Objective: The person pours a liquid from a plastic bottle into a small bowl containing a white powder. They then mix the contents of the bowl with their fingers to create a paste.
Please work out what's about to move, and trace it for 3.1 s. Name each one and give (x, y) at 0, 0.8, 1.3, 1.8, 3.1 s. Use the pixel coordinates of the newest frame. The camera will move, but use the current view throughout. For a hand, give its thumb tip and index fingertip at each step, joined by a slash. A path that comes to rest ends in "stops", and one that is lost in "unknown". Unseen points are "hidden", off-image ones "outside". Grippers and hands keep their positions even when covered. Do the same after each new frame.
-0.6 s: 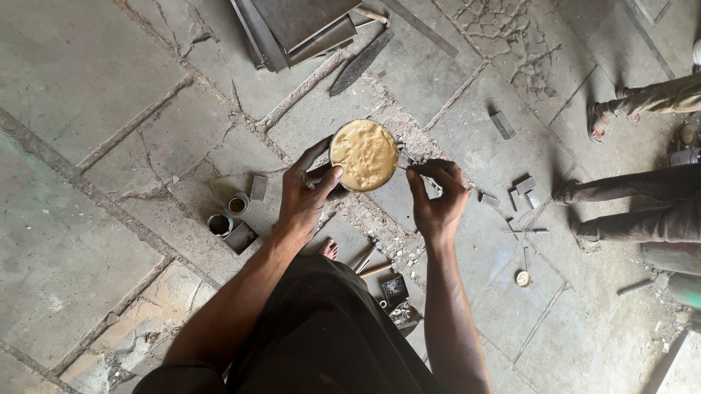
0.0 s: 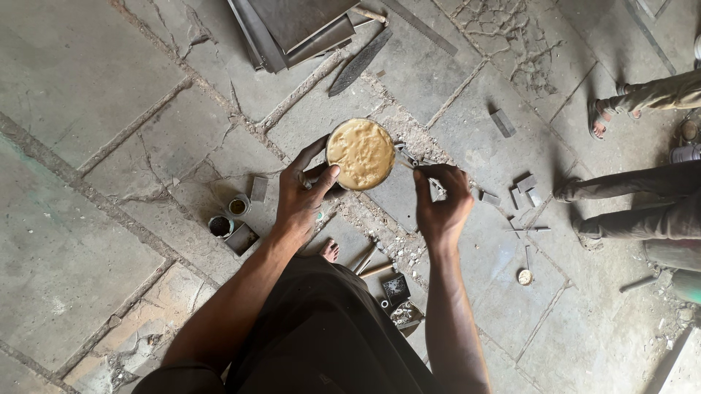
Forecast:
small round bowl of yellow paste: (360, 154) (352, 158) (300, 148) (167, 91) outside
left hand: (339, 169)/(331, 138) (329, 172)/(324, 147) (284, 155)/(288, 136) (140, 105)/(149, 94) outside
right hand: (418, 172)/(421, 170) (345, 205)/(373, 136) (291, 188)/(286, 113) (175, 130)/(145, 62) outside

